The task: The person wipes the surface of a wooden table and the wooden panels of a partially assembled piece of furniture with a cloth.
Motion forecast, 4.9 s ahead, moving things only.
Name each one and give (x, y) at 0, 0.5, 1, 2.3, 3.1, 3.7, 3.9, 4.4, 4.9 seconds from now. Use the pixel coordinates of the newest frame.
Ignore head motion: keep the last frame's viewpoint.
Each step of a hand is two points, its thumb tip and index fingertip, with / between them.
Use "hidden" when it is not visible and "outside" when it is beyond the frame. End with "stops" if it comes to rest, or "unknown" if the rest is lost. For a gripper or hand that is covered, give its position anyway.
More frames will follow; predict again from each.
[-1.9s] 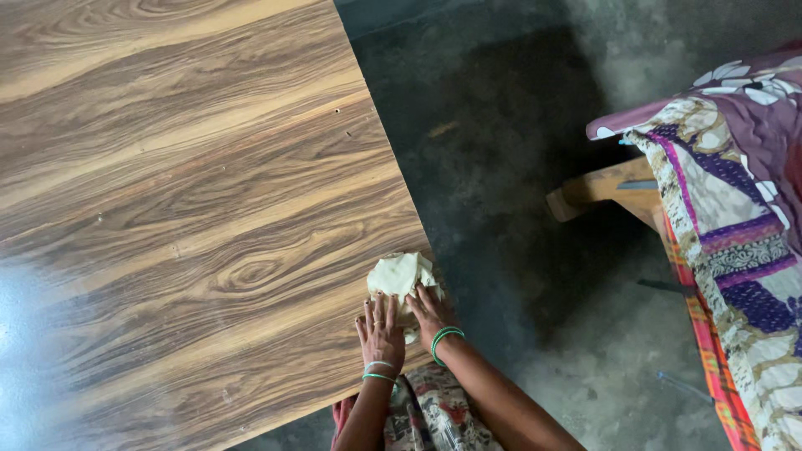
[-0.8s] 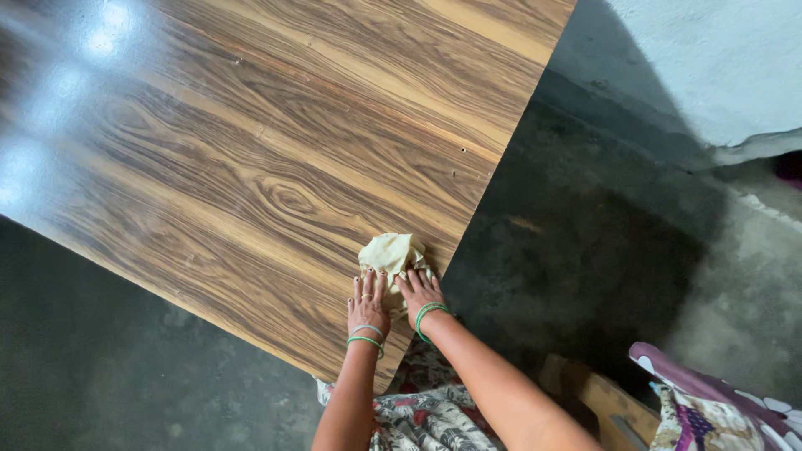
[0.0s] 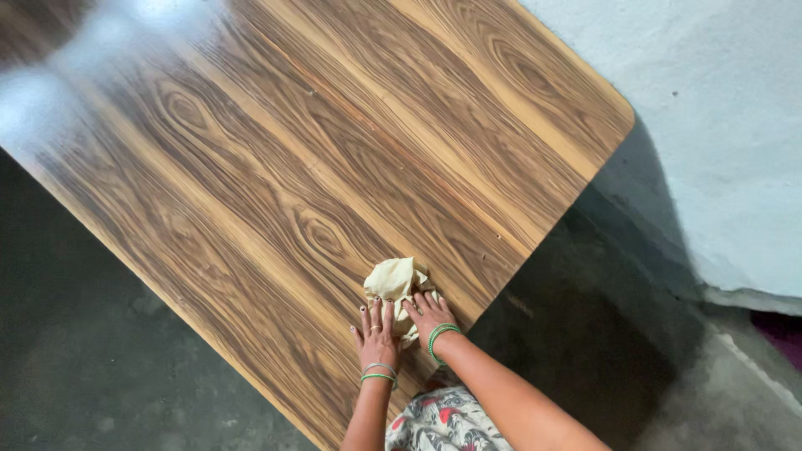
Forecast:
pale yellow cloth: (396, 288) (387, 232) (410, 171) (579, 127) (519, 180) (500, 170) (513, 156) (633, 157) outside
left hand: (398, 341)/(390, 301) (394, 281)/(380, 245) (427, 220)/(407, 186) (563, 158)/(573, 127) (508, 218)/(510, 189) (496, 210)/(489, 174) (509, 196)/(495, 150) (611, 200)/(608, 140) (775, 273)/(780, 237)
right hand: (424, 328)/(406, 299) (417, 268)/(396, 243) (441, 206)/(420, 179) (576, 170)/(574, 145) (526, 209)/(518, 199) (510, 191)/(504, 186) (527, 185)/(520, 175) (629, 195)/(634, 180) (801, 303)/outside

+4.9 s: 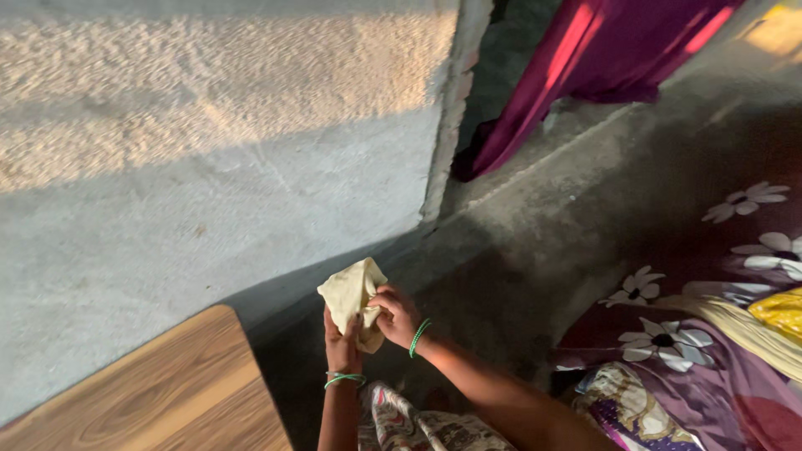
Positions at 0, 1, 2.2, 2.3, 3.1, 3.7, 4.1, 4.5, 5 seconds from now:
pale yellow cloth: (355, 298) (548, 93) outside outside outside outside outside outside outside
left hand: (357, 318)/(334, 296) (544, 125)/(534, 86) outside outside outside outside outside outside outside
right hand: (382, 312)/(372, 304) (545, 131)/(554, 103) outside outside outside outside outside outside outside

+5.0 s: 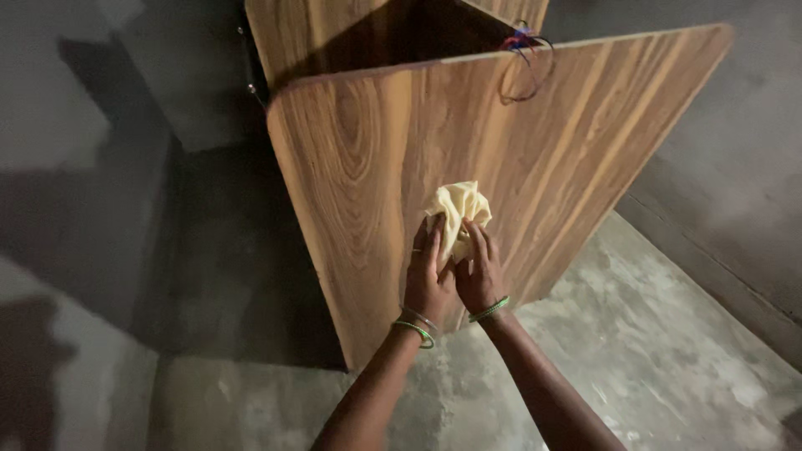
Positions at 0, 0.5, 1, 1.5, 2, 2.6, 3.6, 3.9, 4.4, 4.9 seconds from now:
pale yellow cloth: (459, 213) (411, 143) (374, 96) (305, 61) (369, 48) (477, 36) (326, 58) (283, 88) (330, 105) (430, 84)
left hand: (450, 261)/(438, 217) (395, 191)/(391, 145) (380, 153)/(364, 112) (332, 120)/(301, 78) (391, 98)/(370, 52) (476, 90)/(486, 41) (334, 129)/(325, 76) (304, 145)/(272, 116) (364, 158)/(341, 129) (429, 145)/(439, 102)
right hand: (464, 260)/(468, 222) (430, 179)/(446, 151) (383, 125)/(401, 99) (324, 97)/(313, 63) (387, 90)/(380, 59) (486, 74)/(489, 50) (343, 102)/(340, 76) (302, 132)/(291, 107) (362, 138)/(355, 119) (451, 116)/(461, 90)

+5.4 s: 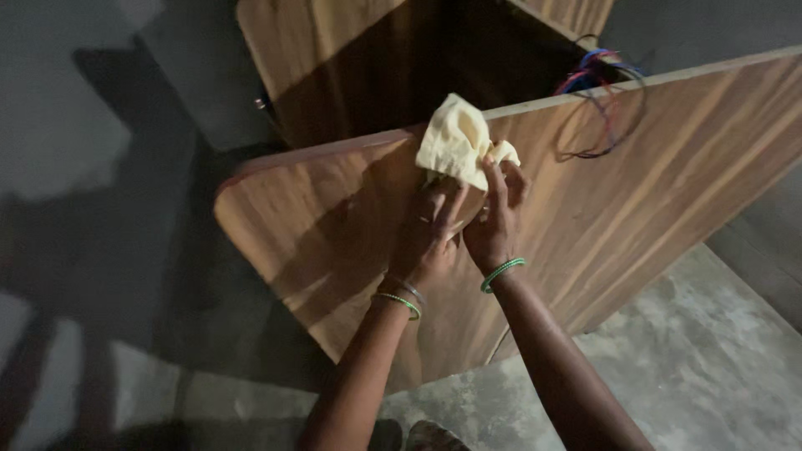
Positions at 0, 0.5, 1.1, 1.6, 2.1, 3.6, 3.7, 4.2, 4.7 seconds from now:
pale yellow cloth: (464, 147) (312, 178) (286, 237) (371, 195) (445, 169) (527, 211) (545, 203) (625, 142) (603, 125)
left hand: (447, 226)/(462, 179) (326, 261)/(294, 207) (318, 284)/(268, 250) (394, 252)/(359, 205) (463, 230)/(441, 176) (537, 257)/(514, 223) (548, 258)/(533, 218) (633, 198)/(615, 155) (633, 180)/(574, 163)
right hand: (473, 194)/(486, 160) (351, 225)/(322, 194) (314, 269)/(278, 240) (401, 227)/(376, 190) (469, 201)/(454, 163) (554, 226)/(542, 198) (570, 220)/(559, 195) (628, 156)/(649, 127) (634, 148)/(631, 105)

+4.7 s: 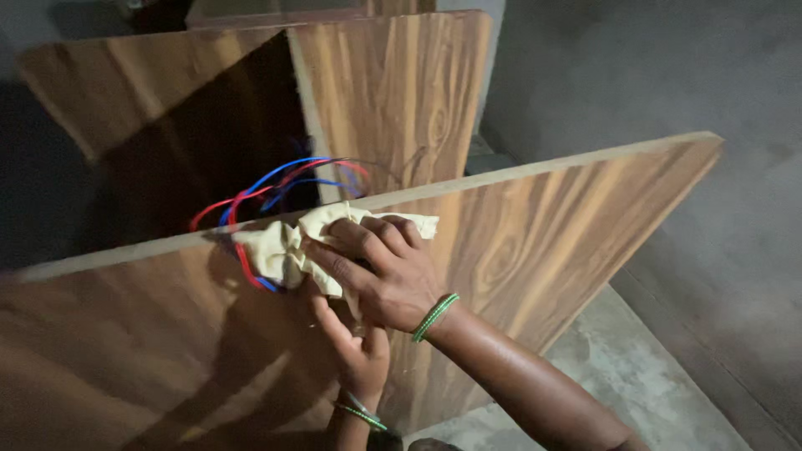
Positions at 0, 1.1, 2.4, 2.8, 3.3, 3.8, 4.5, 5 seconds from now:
pale yellow cloth: (320, 248) (592, 162) (656, 209) (628, 223) (588, 217) (525, 220) (392, 242) (363, 290)
left hand: (378, 309)/(315, 283) (583, 237)/(594, 177) (636, 246)/(659, 217) (609, 260)/(630, 231) (560, 269)/(591, 226) (495, 278)/(519, 231) (375, 300)/(387, 258) (340, 324)/(349, 284)
right hand: (343, 283)/(309, 241) (594, 194)/(615, 156) (634, 230)/(657, 214) (606, 242)/(634, 226) (562, 241)/(603, 214) (504, 243)/(540, 215) (401, 284)/(401, 244) (374, 320)/(358, 287)

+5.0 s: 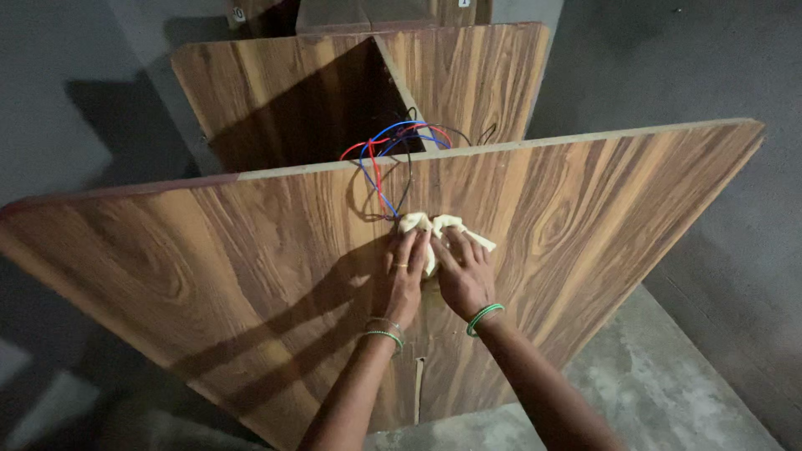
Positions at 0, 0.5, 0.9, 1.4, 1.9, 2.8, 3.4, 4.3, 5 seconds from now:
pale yellow cloth: (436, 238) (477, 238) (547, 221) (643, 185) (702, 181) (609, 197) (460, 216) (255, 219) (85, 251)
left hand: (414, 267)/(426, 231) (453, 268)/(465, 233) (515, 262)/(535, 217) (618, 213)/(643, 182) (687, 211)/(710, 180) (575, 224)/(594, 199) (426, 251)/(441, 221) (255, 270)/(226, 232) (136, 282)/(31, 268)
right hand: (442, 266)/(433, 234) (486, 264)/(473, 235) (556, 245)/(546, 216) (651, 215)/(652, 183) (671, 223)/(701, 189) (578, 218)/(602, 196) (438, 251)/(447, 219) (260, 265)/(232, 228) (80, 298)/(44, 266)

